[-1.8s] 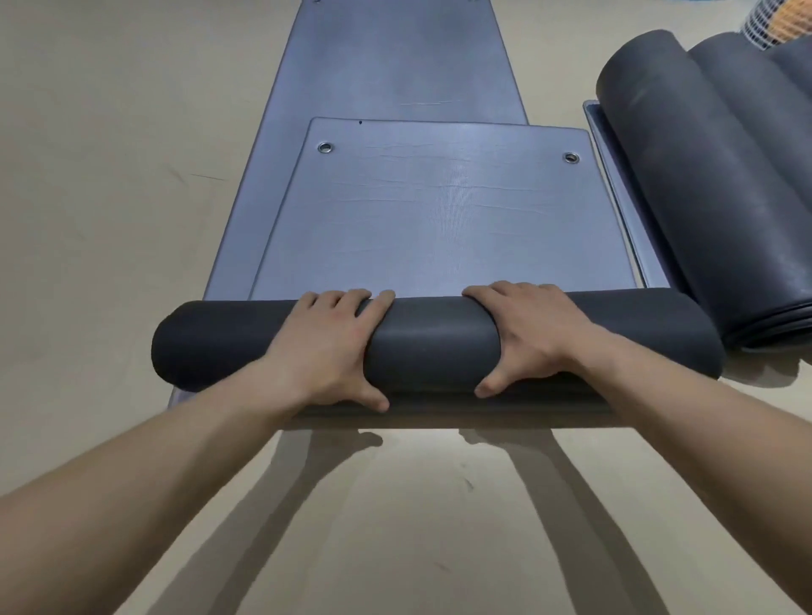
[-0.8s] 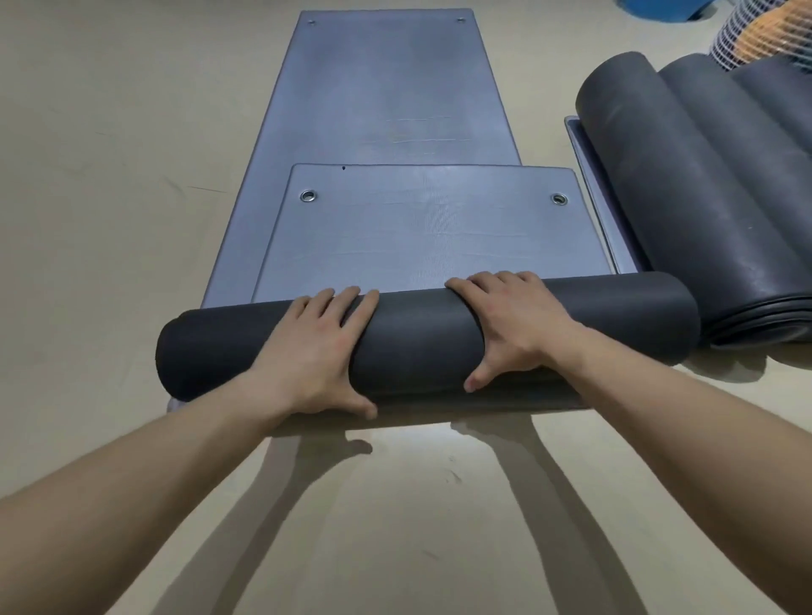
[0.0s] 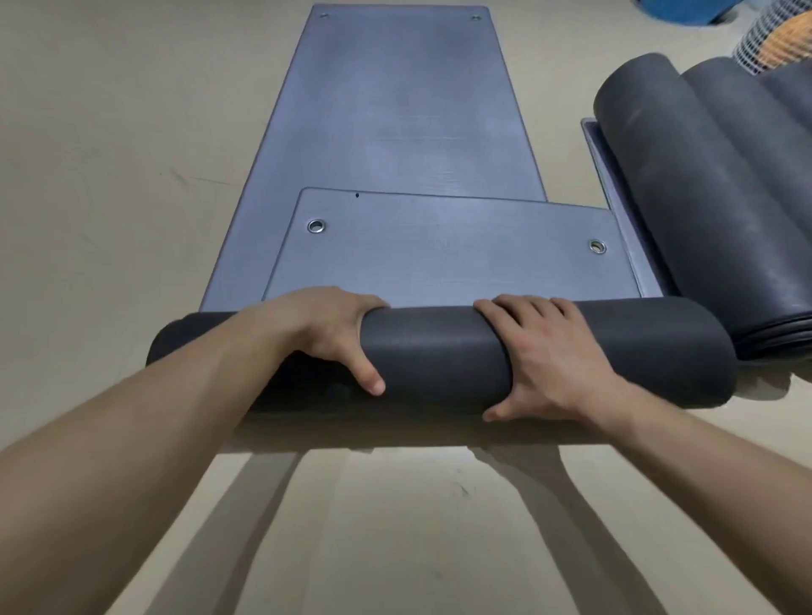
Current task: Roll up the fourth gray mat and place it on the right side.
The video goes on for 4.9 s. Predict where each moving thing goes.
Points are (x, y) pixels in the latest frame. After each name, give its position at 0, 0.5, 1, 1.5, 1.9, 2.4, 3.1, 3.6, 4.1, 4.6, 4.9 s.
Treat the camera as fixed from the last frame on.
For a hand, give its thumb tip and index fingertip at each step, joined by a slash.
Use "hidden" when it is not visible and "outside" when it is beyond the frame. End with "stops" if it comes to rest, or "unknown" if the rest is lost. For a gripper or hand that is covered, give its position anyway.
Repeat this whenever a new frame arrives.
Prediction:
gray exercise mat with black underside: (440, 336) (443, 297) (438, 334) (426, 297) (427, 335) (441, 318) (504, 346) (581, 281) (591, 207) (623, 183) (622, 194)
left hand: (386, 391)/(393, 311) (391, 371)/(388, 257) (378, 374)/(388, 288) (390, 361)/(388, 246) (382, 374)/(387, 291) (413, 355)/(380, 294) (578, 356)/(511, 343) (647, 295)/(622, 283) (632, 208)/(609, 216) (516, 320)/(485, 297) (368, 426)/(357, 366)
right hand: (483, 427)/(479, 308) (478, 363)/(475, 258) (480, 417)/(476, 293) (475, 351)/(464, 247) (485, 405)/(483, 285) (497, 316)/(557, 254) (572, 343)/(561, 335) (672, 309)/(669, 285) (648, 204)/(673, 185) (601, 305)/(604, 281) (462, 410)/(469, 367)

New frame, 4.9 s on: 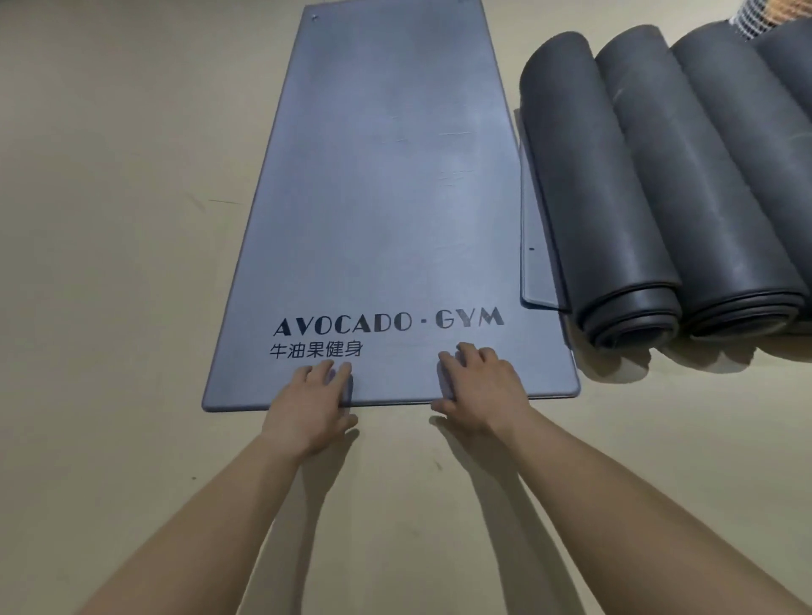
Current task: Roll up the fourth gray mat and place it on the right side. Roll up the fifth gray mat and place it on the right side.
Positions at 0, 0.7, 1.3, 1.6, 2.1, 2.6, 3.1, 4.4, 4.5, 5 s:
gray exercise mat with black underside: (387, 171) (362, 191) (349, 210) (352, 214) (358, 221) (362, 229) (364, 271) (366, 273) (368, 286) (368, 283)
left hand: (355, 414)/(346, 364) (244, 420)/(256, 411) (226, 397)/(232, 394) (233, 353)/(244, 347) (273, 401)/(249, 346) (270, 401)/(273, 348) (261, 462)/(273, 436) (293, 414)/(300, 360) (293, 434)/(305, 381) (293, 415)/(286, 355)
right hand: (434, 399)/(443, 360) (423, 428)/(409, 392) (415, 402)/(415, 381) (385, 362)/(393, 360) (388, 329)/(397, 327) (384, 406)/(384, 345) (372, 442)/(402, 425) (376, 408)/(378, 360) (381, 430)/(381, 368) (365, 407)/(366, 340)

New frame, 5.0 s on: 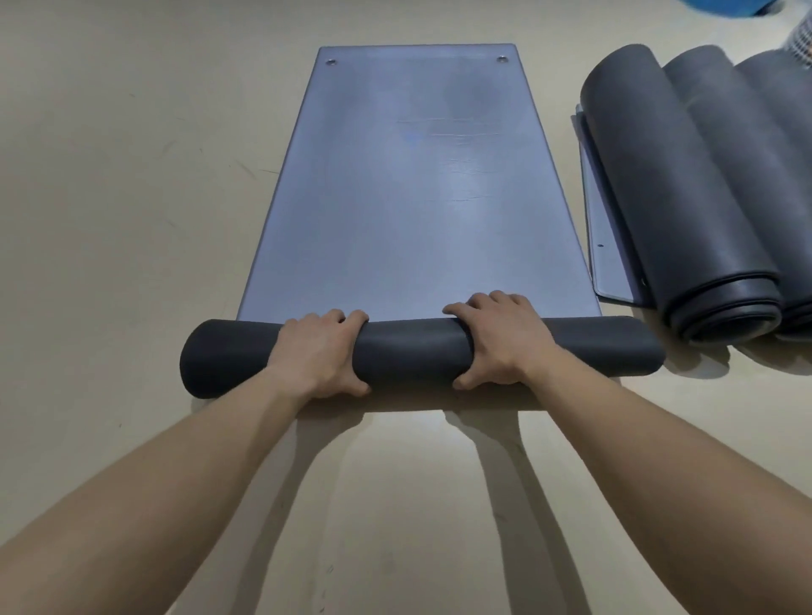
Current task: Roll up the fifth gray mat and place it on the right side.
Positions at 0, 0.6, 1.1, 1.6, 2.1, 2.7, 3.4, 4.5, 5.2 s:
gray exercise mat with black underside: (419, 269) (415, 260) (412, 272) (410, 285) (411, 268) (415, 312) (413, 287) (403, 318) (394, 342)
left hand: (373, 385)/(364, 322) (371, 368)/(363, 300) (368, 367)/(369, 312) (394, 364)/(385, 307) (367, 361)/(362, 287) (364, 394)/(369, 328) (381, 373)/(372, 299) (372, 385)/(372, 331) (352, 403)/(366, 352)
right hand: (453, 381)/(449, 314) (453, 354)/(442, 293) (465, 371)/(470, 318) (458, 398)/(464, 304) (448, 360)/(449, 281) (453, 416)/(453, 330) (448, 372)/(441, 295) (433, 407)/(427, 308) (410, 411)/(420, 326)

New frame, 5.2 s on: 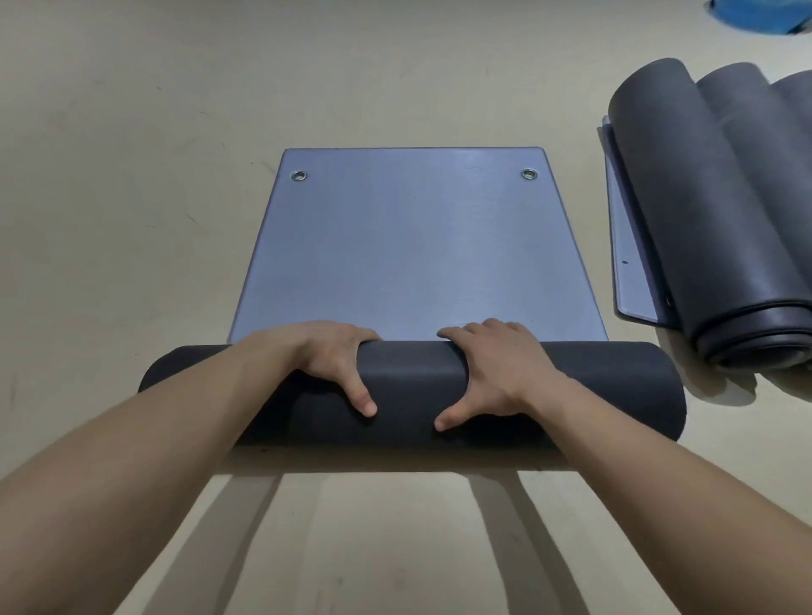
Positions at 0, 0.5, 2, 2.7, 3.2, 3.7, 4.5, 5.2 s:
gray exercise mat with black underside: (415, 353) (418, 332) (418, 320) (424, 327) (426, 339) (424, 312) (424, 309) (438, 336)
left hand: (371, 413)/(384, 360) (380, 412)/(379, 309) (384, 376)/(387, 277) (393, 389)/(389, 289) (385, 389)/(388, 314) (387, 352)/(388, 256) (377, 353)/(372, 251) (393, 379)/(393, 289)
right hand: (430, 426)/(441, 337) (436, 416)/(441, 315) (435, 389)/(448, 284) (448, 399)/(445, 294) (439, 412)/(450, 306) (445, 380)/(457, 272) (434, 362)/(452, 246) (450, 367)/(451, 291)

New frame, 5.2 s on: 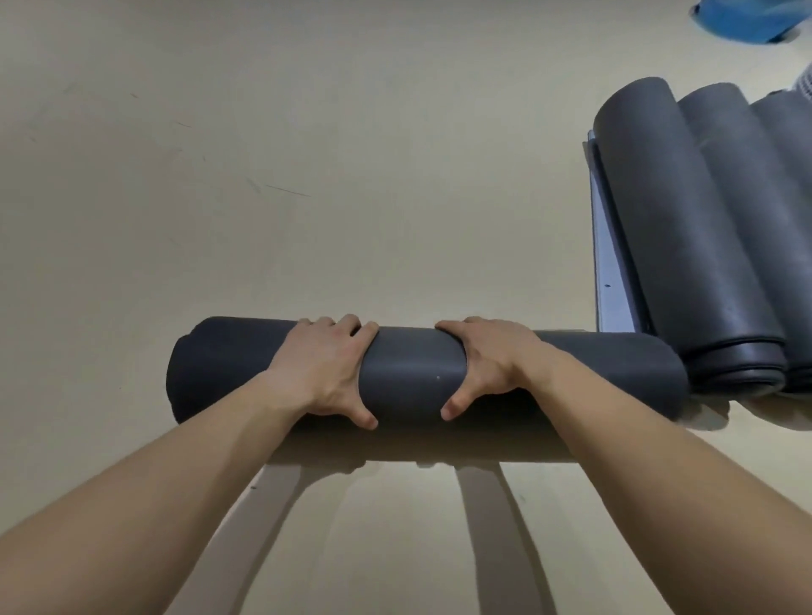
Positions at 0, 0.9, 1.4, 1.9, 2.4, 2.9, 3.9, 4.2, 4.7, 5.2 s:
gray exercise mat with black underside: (425, 375) (459, 351) (422, 354) (433, 363) (420, 378) (418, 382) (405, 396) (400, 403) (418, 465) (444, 467)
left hand: (381, 421)/(380, 325) (293, 298)/(222, 279) (280, 307)/(199, 307) (269, 323)/(188, 342) (223, 336)/(167, 368) (214, 347)/(178, 374) (221, 355)/(211, 331) (309, 360)/(286, 355) (384, 478)/(329, 467) (413, 509)/(392, 510)
right hand: (436, 411)/(437, 326) (400, 307)/(415, 307) (516, 319)/(556, 306) (603, 339)/(688, 351) (609, 345)/(673, 355) (631, 346)/(666, 371) (559, 365)/(608, 351) (511, 362)/(551, 332) (455, 423)/(513, 414) (468, 417)/(519, 400)

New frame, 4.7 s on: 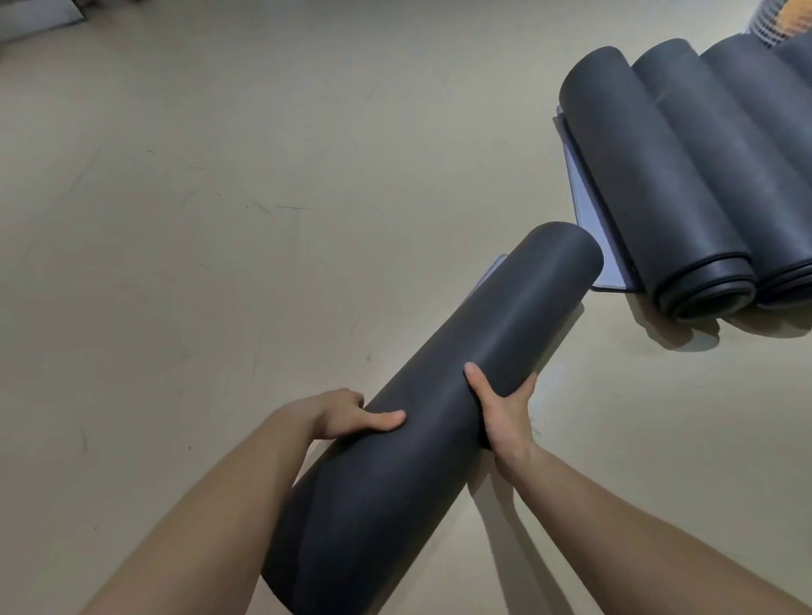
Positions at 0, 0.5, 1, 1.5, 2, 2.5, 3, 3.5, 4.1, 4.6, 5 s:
gray exercise mat with black underside: (438, 406) (459, 404) (493, 382) outside hidden hidden hidden hidden hidden hidden hidden
left hand: (409, 414)/(365, 424) (434, 429)/(423, 452) (482, 378)/(472, 406) outside unknown
right hand: (460, 359)/(516, 358) (471, 355)/(519, 344) (492, 354)/(532, 324) outside unknown

